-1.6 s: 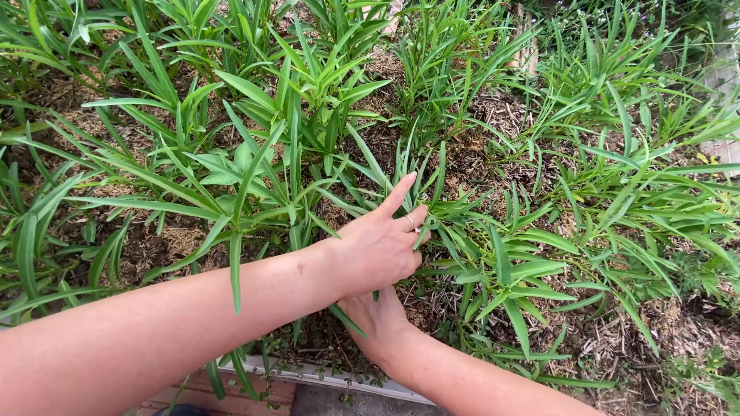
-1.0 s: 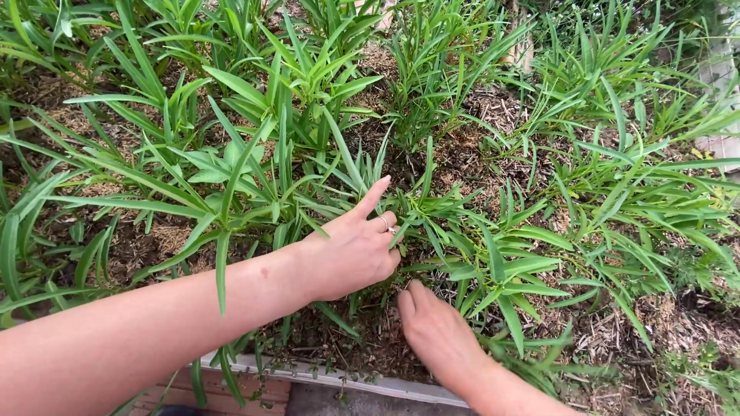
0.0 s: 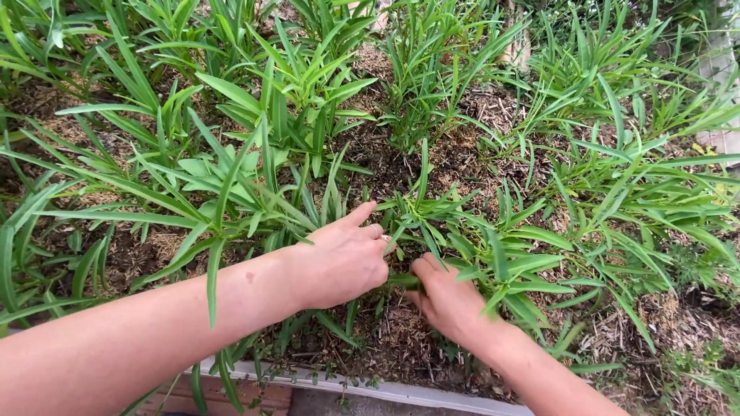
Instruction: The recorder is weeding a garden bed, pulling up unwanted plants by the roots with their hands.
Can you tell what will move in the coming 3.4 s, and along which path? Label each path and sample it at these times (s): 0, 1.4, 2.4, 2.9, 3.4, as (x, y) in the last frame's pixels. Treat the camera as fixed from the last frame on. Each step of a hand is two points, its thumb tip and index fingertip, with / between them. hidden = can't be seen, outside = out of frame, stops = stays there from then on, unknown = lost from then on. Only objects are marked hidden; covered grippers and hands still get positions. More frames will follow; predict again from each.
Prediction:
bunch of small weeds: hidden (493, 169) (372, 72) outside outside
left hand: (358, 279)/(355, 275) (434, 229)/(434, 181) (369, 26)/(393, 49) outside outside
right hand: (411, 295)/(418, 280) (476, 178)/(471, 182) (386, 66)/(368, 63) (472, 87)/(460, 94) (458, 80)/(451, 81)

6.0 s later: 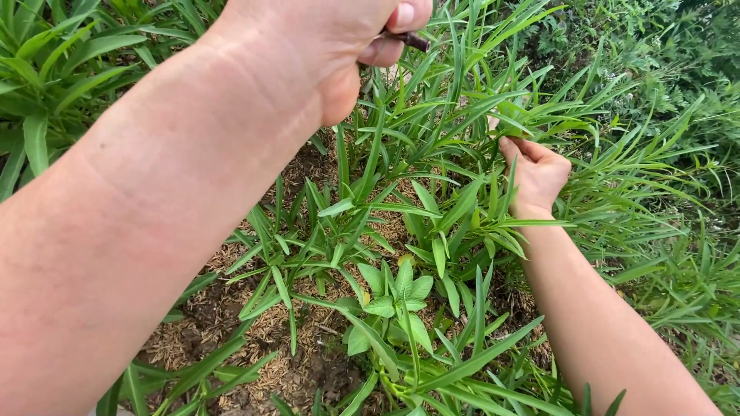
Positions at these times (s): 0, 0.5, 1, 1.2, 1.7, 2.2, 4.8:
bunch of small weeds: (405, 40) (387, 48) (376, 69) (378, 73) (386, 87) (379, 91) hidden
left hand: outside outside outside/(377, 9) outside/(380, 11) outside/(386, 24) outside/(381, 12) unknown
right hand: (504, 141)/(510, 136) (502, 148)/(506, 143) (495, 143)/(498, 139) (499, 144)/(501, 139) (507, 144)/(508, 143) (510, 149)/(505, 151) outside

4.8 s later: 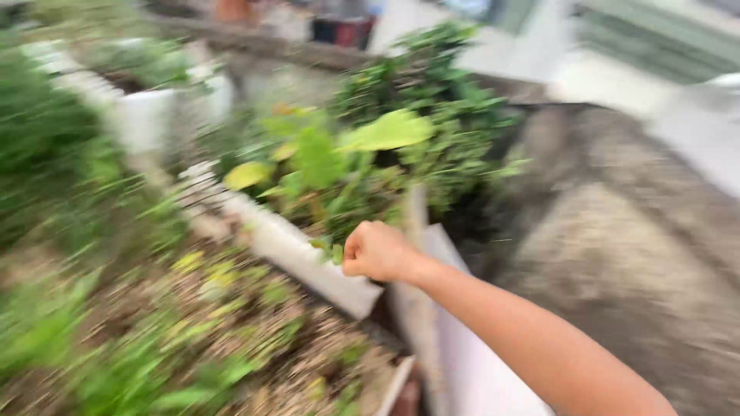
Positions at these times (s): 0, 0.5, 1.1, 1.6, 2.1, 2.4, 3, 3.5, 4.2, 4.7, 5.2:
right hand: (355, 265)/(358, 260) (694, 106)/(696, 121) (191, 160)/(215, 175) outside/(6, 364) (24, 380)/(12, 388) outside (73, 399)/(72, 402) outside/(67, 401) outside outside outside

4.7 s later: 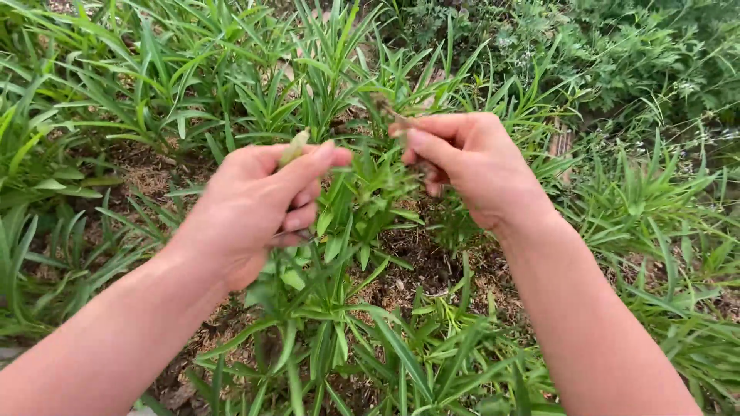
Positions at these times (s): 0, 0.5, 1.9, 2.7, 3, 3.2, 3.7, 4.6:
bunch of small weeds: (294, 156) (308, 104) (226, 175) (291, 161) (290, 172) (276, 192) (282, 211) (386, 185)
broad-leaved weed with long pale roots: (277, 275) (277, 275) (277, 275) (372, 259) (394, 279) (402, 284) (350, 251) (645, 279)
small thin weed with roots: (399, 133) (327, 121) hidden hidden hidden hidden hidden hidden
left hand: (330, 150)/(345, 169) (317, 72)/(331, 106) (257, 161)/(266, 188) (323, 156)/(329, 185) (318, 172)/(327, 199) (307, 192)/(322, 214) (309, 209)/(316, 230) (420, 194)/(422, 207)
right hand: (408, 140)/(395, 136) (401, 161)/(395, 158) (377, 300)/(371, 295) (348, 319)/(357, 321) (355, 331)/(364, 334) (360, 347)/(367, 349) (409, 307)/(408, 306) (580, 235)/(576, 235)

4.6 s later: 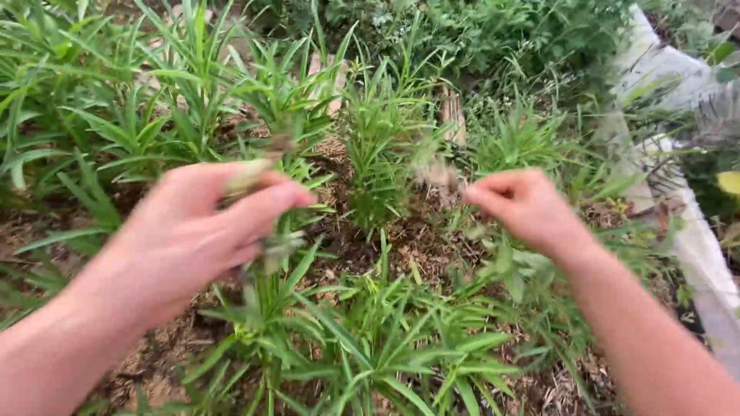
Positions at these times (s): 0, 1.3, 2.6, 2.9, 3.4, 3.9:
bunch of small weeds: (254, 191) outside (211, 296) (192, 282) (179, 276) (155, 291)
broad-leaved weed with long pale roots: (491, 231) outside (193, 347) (179, 337) (174, 326) (160, 338)
left hand: (290, 193)/(301, 205) (148, 401)/outside (230, 294)/(223, 294) (223, 273)/(221, 288) (211, 261)/(218, 278) (184, 269)/(203, 275)
right hand: (466, 199)/(466, 199) outside (253, 371)/(233, 369) (251, 317)/(239, 311) (232, 324)/(228, 316) (237, 318)/(241, 305)

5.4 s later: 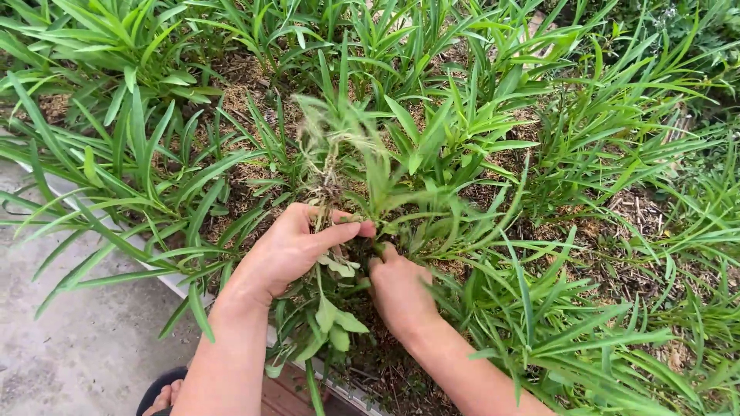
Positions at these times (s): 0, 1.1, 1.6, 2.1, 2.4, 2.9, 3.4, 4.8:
bunch of small weeds: (326, 231) (284, 239) (331, 227) (192, 178) (200, 189) (236, 198) (242, 200) (288, 207)
broad-leaved weed with long pale roots: (324, 266) (295, 274) (342, 267) (236, 227) (244, 232) (269, 236) (276, 240) (317, 252)
left hand: (356, 229)/(368, 231) (343, 239)/(321, 265) (374, 201)/(371, 228) (245, 120)/(218, 176) (259, 134)/(234, 185) (291, 151)/(265, 194) (301, 156)/(276, 196) (347, 174)/(324, 200)
right hand: (381, 284)/(377, 275) (447, 274)/(455, 276) (418, 240)/(391, 210) (390, 283)/(386, 280) (350, 292)/(343, 286) (344, 310)/(340, 307) (361, 349)/(374, 352) (395, 357)/(403, 345)

